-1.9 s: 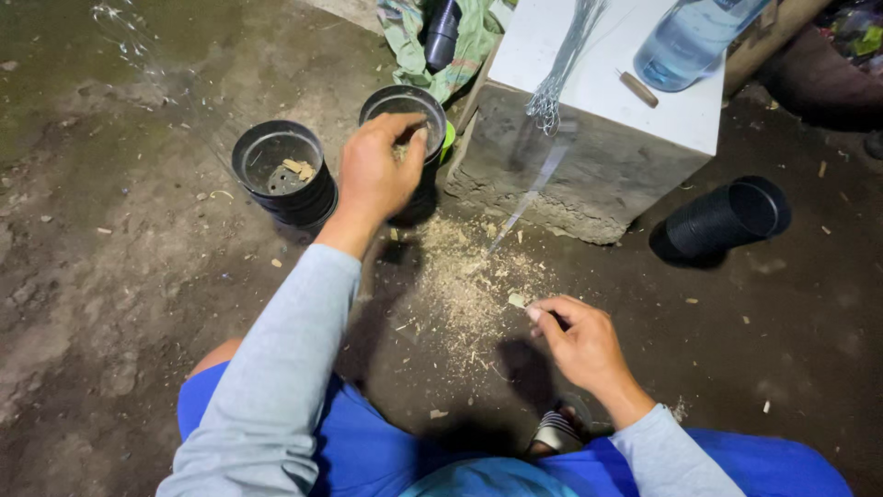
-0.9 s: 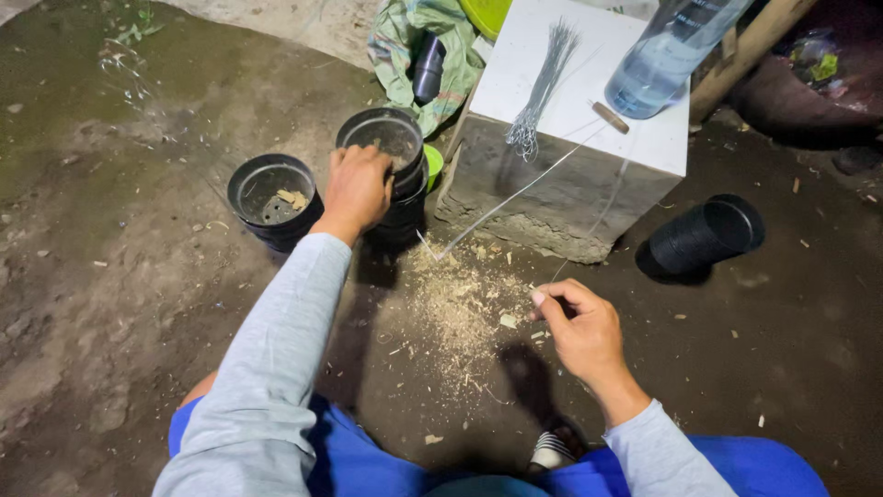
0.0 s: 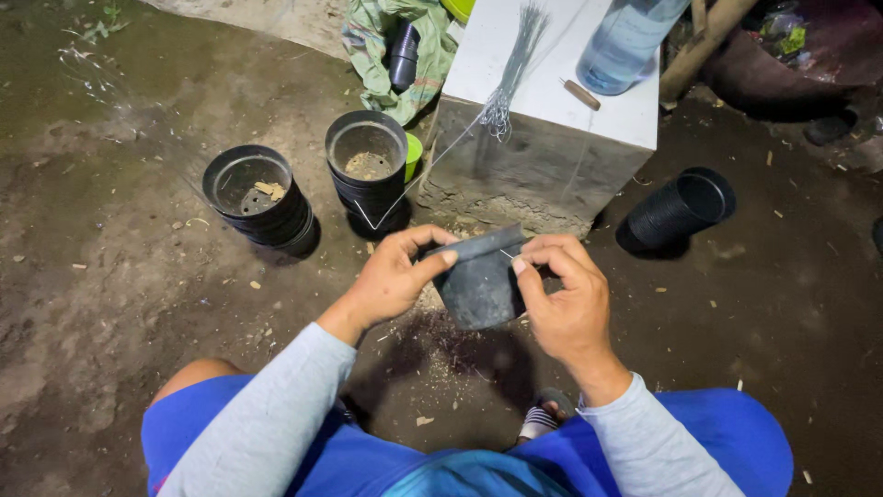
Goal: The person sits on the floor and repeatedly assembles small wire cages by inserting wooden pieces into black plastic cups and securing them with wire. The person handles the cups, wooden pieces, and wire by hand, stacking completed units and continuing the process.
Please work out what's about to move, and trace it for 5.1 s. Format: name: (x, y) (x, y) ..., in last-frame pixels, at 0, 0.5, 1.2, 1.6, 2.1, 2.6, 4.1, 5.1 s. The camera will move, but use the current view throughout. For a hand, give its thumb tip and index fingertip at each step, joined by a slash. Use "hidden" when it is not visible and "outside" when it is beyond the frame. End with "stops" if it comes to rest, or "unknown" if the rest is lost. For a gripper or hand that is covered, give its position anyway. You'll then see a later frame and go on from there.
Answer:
black plastic pot: (479, 277) (481, 288) (454, 261) (470, 267) (466, 290) (468, 284) (468, 310) (468, 336)
thin bent wire hanger: (462, 138) (456, 152) (463, 148) (483, 165) (474, 172) (475, 192) (480, 184) (483, 186)
left hand: (453, 260)/(459, 253) (460, 277)/(466, 270) (456, 289)/(461, 274) (474, 284)/(477, 267) (480, 288)/(481, 281) (476, 315)/(478, 308) (479, 293)/(474, 292) (485, 307)/(485, 299)
right hand: (521, 262)/(525, 258) (516, 268)/(521, 264) (505, 278)/(508, 275) (494, 283)/(498, 281) (483, 297)/(494, 284) (487, 314)/(493, 308) (483, 315)/(487, 312) (483, 331)/(488, 323)

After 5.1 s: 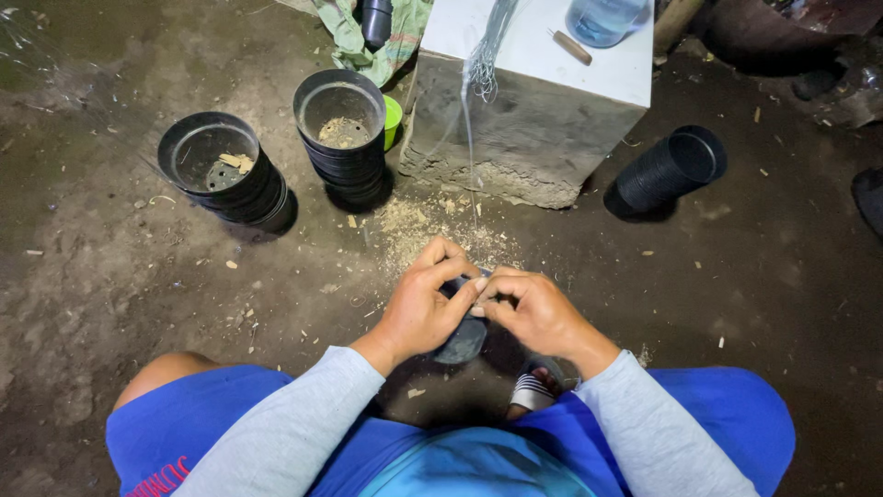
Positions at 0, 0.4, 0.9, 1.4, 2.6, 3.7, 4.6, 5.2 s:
black plastic pot: (459, 318) (467, 302) (492, 292) (526, 313) (475, 278) (510, 310) (504, 298) (514, 306)
thin bent wire hanger: (470, 152) (469, 144) (535, 128) (486, 179) (499, 170) (512, 176) (523, 160) (517, 158)
left hand: (477, 286)/(476, 277) (477, 275)/(469, 264) (451, 253)/(451, 237) (475, 315)/(476, 314) (468, 271)/(468, 249) (494, 279)/(491, 267) (471, 298)/(473, 291) (493, 298)/(498, 279)
right hand: (475, 311)/(480, 301) (488, 306)/(492, 297) (543, 300)/(543, 295) (584, 275)/(574, 266) (507, 263)/(511, 263) (533, 287)/(543, 284) (534, 317)/(540, 303) (541, 301)/(541, 296)

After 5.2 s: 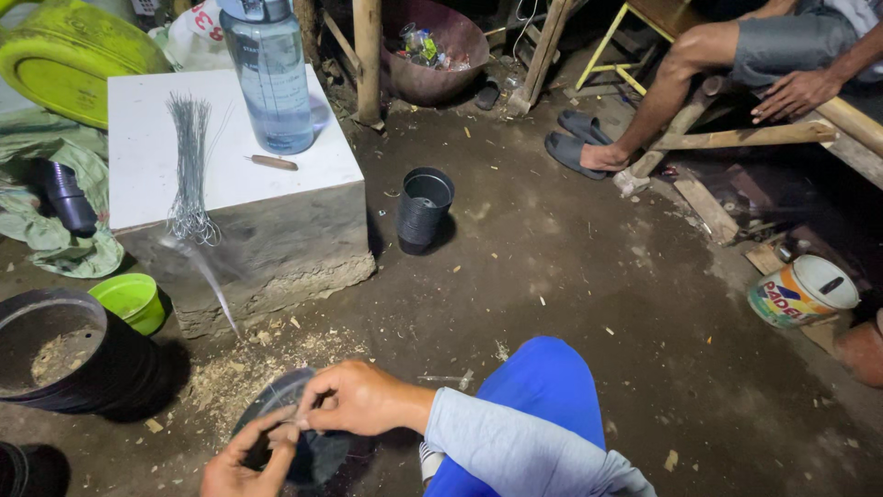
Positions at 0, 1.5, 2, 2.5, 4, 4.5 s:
black plastic pot: (304, 435) (264, 474) (232, 483) (221, 476) outside outside
thin bent wire hanger: (223, 306) (247, 321) (123, 427) (107, 435) (142, 464) outside
left hand: (291, 434)/(289, 411) (260, 452)/(255, 447) (124, 454)/(113, 418) (111, 449)/(112, 432) (126, 483)/(140, 469) outside
right hand: (305, 425)/(308, 417) (278, 484)/(279, 476) outside outside (271, 432)/(229, 423) outside

